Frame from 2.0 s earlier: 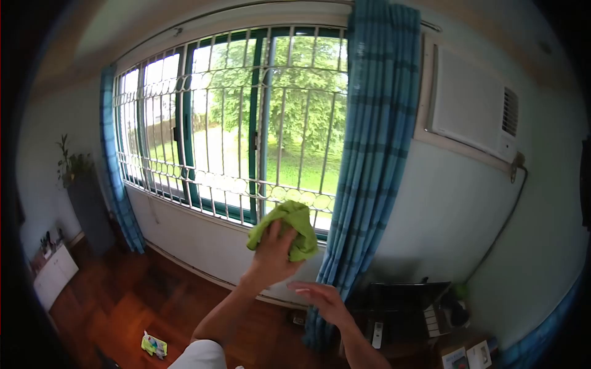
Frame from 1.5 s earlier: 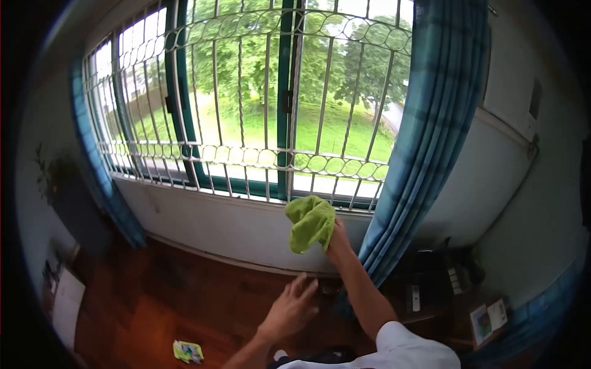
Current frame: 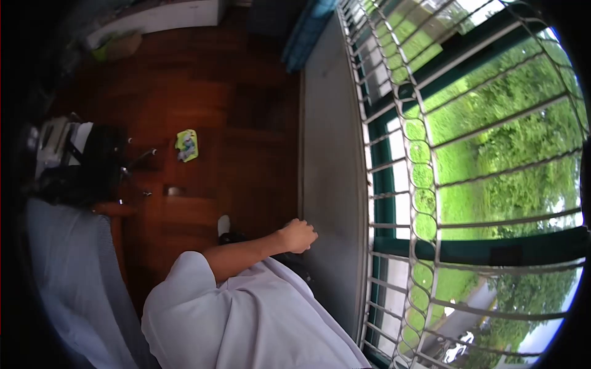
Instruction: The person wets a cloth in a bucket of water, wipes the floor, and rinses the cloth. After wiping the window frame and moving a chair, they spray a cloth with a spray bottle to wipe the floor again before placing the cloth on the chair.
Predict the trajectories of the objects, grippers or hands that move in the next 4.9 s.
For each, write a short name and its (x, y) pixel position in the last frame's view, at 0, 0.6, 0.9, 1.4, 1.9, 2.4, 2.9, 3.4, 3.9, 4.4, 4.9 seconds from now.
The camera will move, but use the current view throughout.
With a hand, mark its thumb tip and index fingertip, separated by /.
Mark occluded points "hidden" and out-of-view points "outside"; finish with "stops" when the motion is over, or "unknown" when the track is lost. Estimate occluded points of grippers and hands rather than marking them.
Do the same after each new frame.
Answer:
green cloth: hidden (289, 142) (259, 60) outside outside (122, 1) (80, 28) hidden hidden hidden hidden
left hand: (300, 243)/(301, 232) (205, 144)/(208, 142) (173, 170)/(174, 173) (181, 132)/(183, 136) (132, 79)/(133, 82) (121, 79)/(122, 82) (113, 75)/(115, 75) (51, 98)/(52, 99) (38, 120)/(38, 123) (39, 164)/(37, 175) (40, 165)/(39, 176)

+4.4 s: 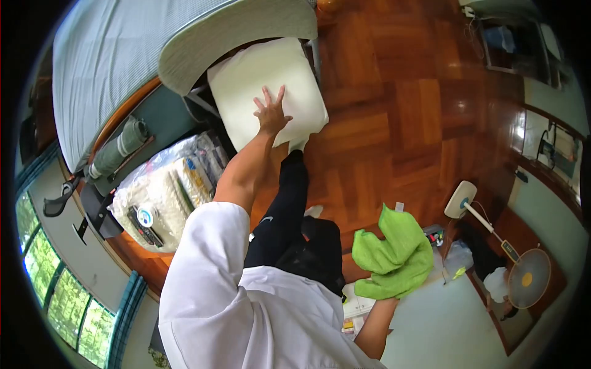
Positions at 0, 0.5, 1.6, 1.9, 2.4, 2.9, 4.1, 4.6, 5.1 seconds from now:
green cloth: (394, 256) hidden hidden hidden hidden hidden outside outside (196, 365)
grey folding chair with white cushion: (259, 78) (259, 78) (274, 102) (267, 113) (270, 121) (303, 139) outside outside (230, 363)
left hand: (291, 119)/(283, 86) (287, 116)/(285, 87) (224, 109)/(212, 90) (237, 155)/(233, 127) (248, 167)/(250, 141) (279, 177)/(284, 151) outside outside outside

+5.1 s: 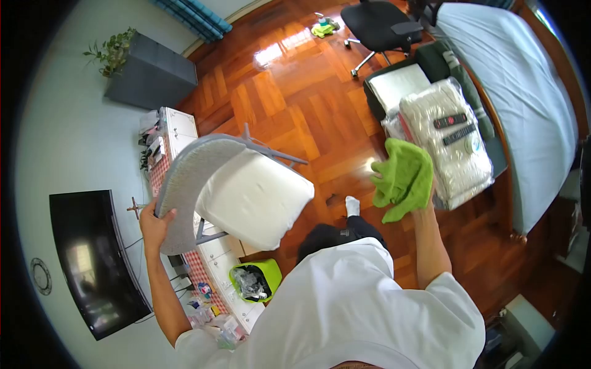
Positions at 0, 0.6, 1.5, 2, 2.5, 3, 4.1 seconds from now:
green cloth: (404, 178) (318, 34) outside outside outside outside outside
grey folding chair with white cushion: (242, 194) (210, 46) outside outside outside outside outside
left hand: (174, 210)/(167, 195) (176, 46)/(171, 44) outside outside outside outside outside
right hand: (429, 159)/(403, 147) (335, 17)/(321, 20) outside outside outside outside outside

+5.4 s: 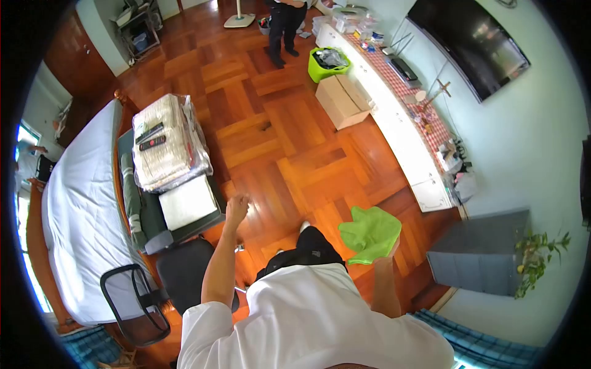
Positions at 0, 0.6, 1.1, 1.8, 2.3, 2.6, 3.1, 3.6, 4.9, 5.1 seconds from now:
green cloth: (371, 234) (291, 55) (245, 12) outside outside outside outside outside outside outside
left hand: (247, 195)/(248, 201) (230, 197)/(231, 199) (192, 94)/(193, 96) (196, 48)/(195, 53) (200, 16)/(201, 16) outside/(230, 1) outside outside outside outside
right hand: (398, 222)/(383, 212) (303, 43)/(289, 45) (254, 6)/(246, 7) outside outside outside outside outside outside outside

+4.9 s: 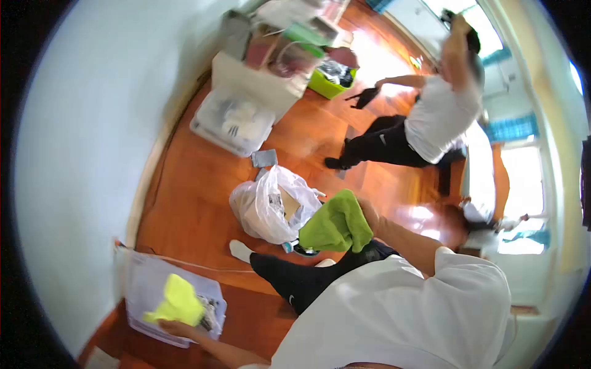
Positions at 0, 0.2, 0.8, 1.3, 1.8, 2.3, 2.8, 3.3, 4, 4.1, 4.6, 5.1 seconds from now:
green cloth: (338, 224) (404, 210) (468, 206) (467, 208) (475, 145) (473, 96) (459, 52) (460, 44) (463, 41) (465, 41) (471, 53) (474, 65)
yellow cloth: (178, 303) (237, 290) (336, 220) (366, 190) (398, 145) (421, 110) (441, 49) (448, 47) (447, 38) (450, 38) (459, 53) (463, 67)
left hand: (166, 314)/(159, 318) (233, 282)/(211, 281) (351, 219)/(339, 226) (383, 205)/(378, 204) (414, 132)/(412, 133) (427, 97)/(426, 97) (453, 47)/(451, 47) (459, 40)/(459, 42) (450, 27)/(451, 28) (453, 28)/(454, 28) (459, 40)/(461, 41) (462, 55)/(461, 56)
right hand: (347, 194)/(332, 200) (401, 188)/(389, 192) (464, 209)/(459, 203) (465, 208)/(460, 205) (469, 147)/(468, 149) (467, 96)/(467, 98) (454, 53)/(452, 49) (455, 46)/(453, 42) (461, 43)/(460, 43) (464, 45)/(464, 45) (472, 57)/(472, 58) (473, 68)/(473, 69)

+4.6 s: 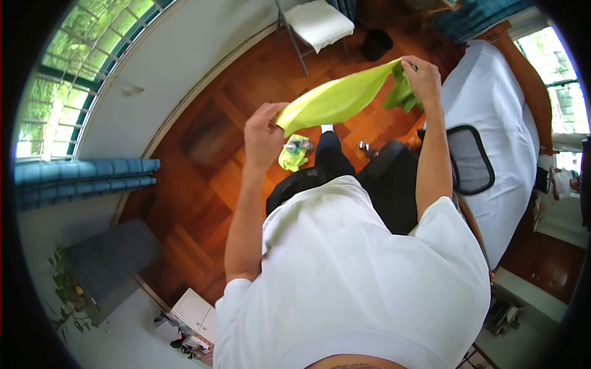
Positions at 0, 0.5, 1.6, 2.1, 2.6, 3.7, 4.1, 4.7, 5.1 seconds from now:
green cloth: (402, 90) (403, 14) outside (314, 7) (309, 32) hidden hidden hidden hidden
yellow cloth: (337, 100) (369, 44) (317, 28) (317, 28) (317, 28) hidden hidden hidden hidden
yellow cloth: (294, 157) (294, 157) (294, 157) (294, 157) (294, 157) (290, 157) (293, 158) (291, 156) (290, 140)
spray bottle with blue liquid: (293, 146) (293, 146) (293, 146) (293, 146) (293, 146) (265, 148) (260, 146) (279, 153) (279, 151)
left hand: (281, 118)/(289, 103) (334, 33)/(333, 34) (310, 40)/(308, 43) (328, 79)/(327, 81) (318, 146)/(318, 146) (281, 161)/(276, 163) (283, 171)/(282, 176) (288, 150)/(284, 152) (280, 128)/(277, 130)
right hand: (404, 59)/(403, 56) (402, 12)/(403, 14) (350, 2)/(352, 4) (320, 14)/(315, 11) (301, 100)/(297, 99) (264, 150)/(258, 151) (261, 149)/(250, 148) (278, 154)/(268, 157) (273, 152)/(266, 155)

